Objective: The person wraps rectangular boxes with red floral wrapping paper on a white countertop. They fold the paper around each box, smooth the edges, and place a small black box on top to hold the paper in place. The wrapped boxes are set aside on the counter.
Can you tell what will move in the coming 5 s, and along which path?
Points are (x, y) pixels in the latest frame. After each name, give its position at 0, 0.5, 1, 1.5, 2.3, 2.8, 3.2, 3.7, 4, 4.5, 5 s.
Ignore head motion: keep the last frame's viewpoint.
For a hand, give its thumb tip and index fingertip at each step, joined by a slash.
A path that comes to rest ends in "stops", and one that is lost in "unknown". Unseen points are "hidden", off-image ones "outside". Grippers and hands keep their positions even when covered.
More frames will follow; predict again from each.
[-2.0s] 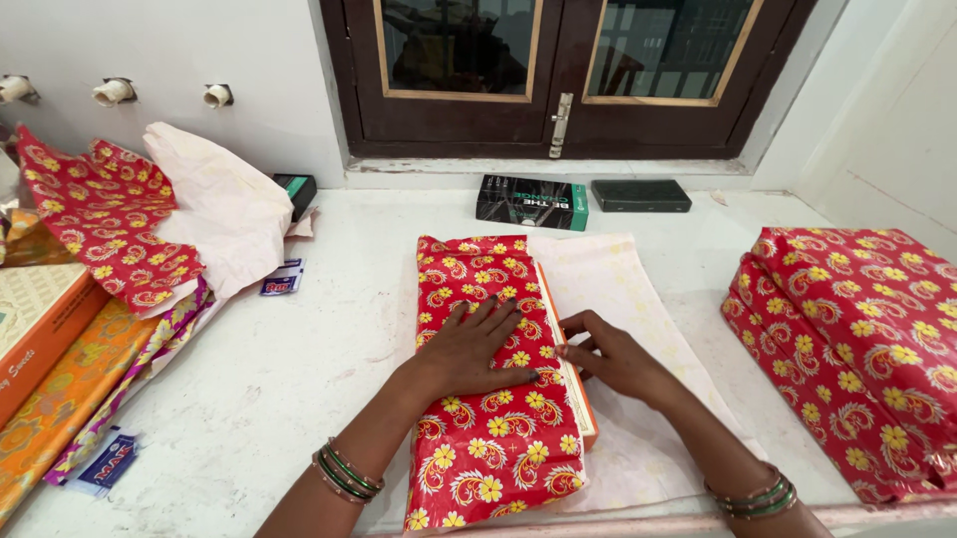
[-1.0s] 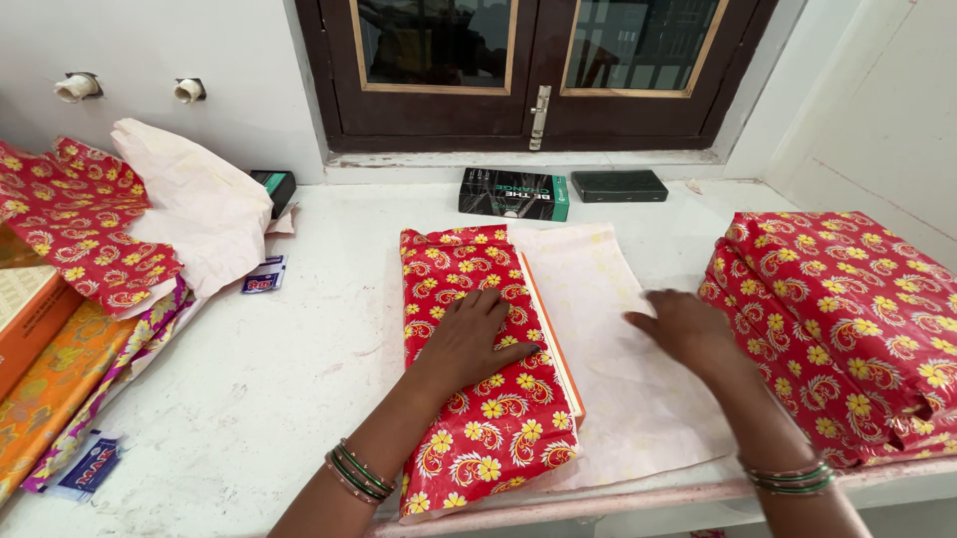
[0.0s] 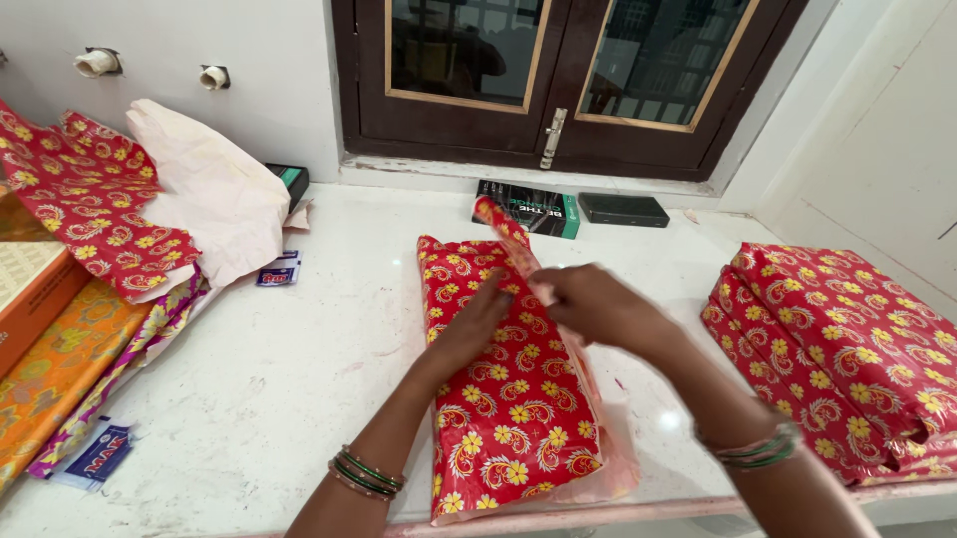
box in red floral wrapping paper: (508, 374) (504, 362) (506, 354) (507, 348) (507, 351) (517, 356) (512, 359) (507, 353) (509, 355) (505, 346) (504, 342)
left hand: (512, 294)/(504, 262) (500, 300)/(505, 282) (509, 322)/(477, 279) (522, 298)/(503, 258) (480, 265)/(482, 252) (518, 392)/(515, 324) (515, 450)/(510, 355) (507, 454)/(506, 351) (509, 454)/(528, 367) (521, 470)/(560, 448) (525, 473)/(558, 450)
right hand: (554, 310)/(536, 282) (482, 377)/(487, 367) (504, 444)/(484, 396) (535, 452)/(498, 369) (542, 466)/(499, 380) (537, 460)/(501, 382) (536, 463)/(505, 381) (528, 454)/(507, 378) (628, 418)/(617, 389) (647, 465)/(606, 438) (612, 456)/(586, 411)

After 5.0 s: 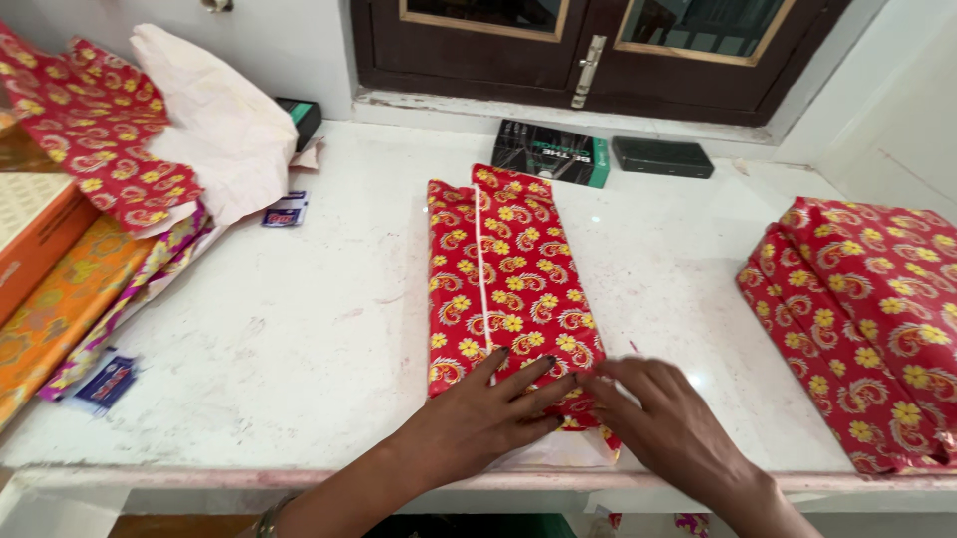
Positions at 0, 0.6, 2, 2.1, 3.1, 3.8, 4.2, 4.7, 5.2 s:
left hand: (521, 437)/(557, 417) (407, 431)/(416, 408) (442, 456)/(471, 427) (447, 455)/(471, 425) (447, 448)/(464, 423) (441, 451)/(458, 425) (448, 445)/(472, 420) (464, 435)/(484, 411) (468, 433)/(474, 415)
right hand: (615, 426)/(591, 379) (581, 416)/(502, 390) (573, 433)/(528, 409) (572, 430)/(529, 404) (643, 450)/(613, 420) (626, 454)/(585, 417) (611, 453)/(581, 418) (583, 446)/(579, 409) (600, 421)/(580, 396)

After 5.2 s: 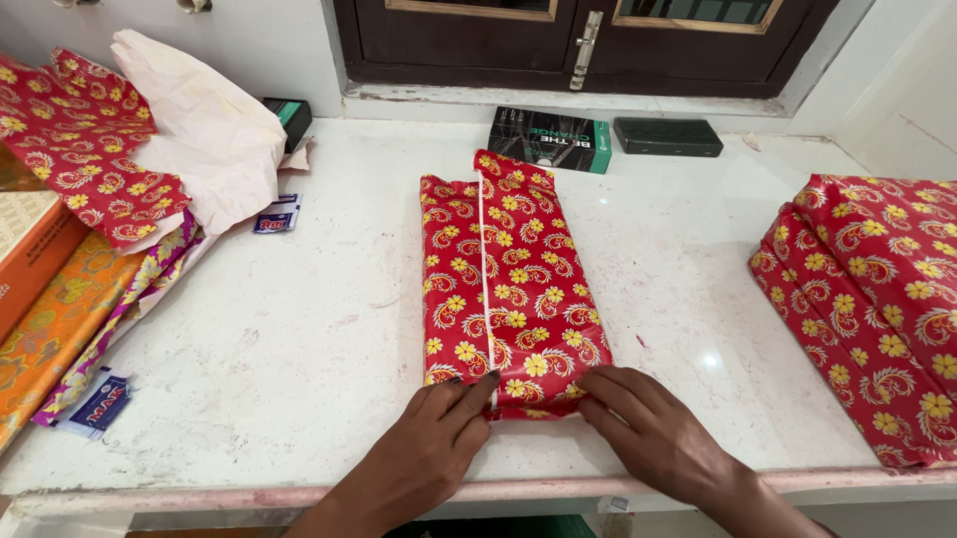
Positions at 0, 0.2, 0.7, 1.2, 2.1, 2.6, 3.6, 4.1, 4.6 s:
box in red floral wrapping paper: (507, 290) (510, 287) (507, 285) (508, 285) (509, 283) (511, 296) (433, 319) (431, 319) (426, 313)
left hand: (469, 446)/(474, 427) (470, 440)/(478, 419) (477, 402)/(476, 391) (477, 401)/(476, 389) (455, 408)/(487, 387) (425, 406)/(475, 390) (572, 446)/(586, 375) (571, 437)/(566, 392) (456, 406)/(461, 309)
right hand: (610, 426)/(586, 401) (600, 411)/(588, 395) (598, 390)/(603, 378) (595, 414)/(595, 394) (594, 419)/(575, 379) (567, 444)/(565, 383) (581, 416)/(576, 311) (574, 367)/(573, 304) (563, 297)/(553, 258)

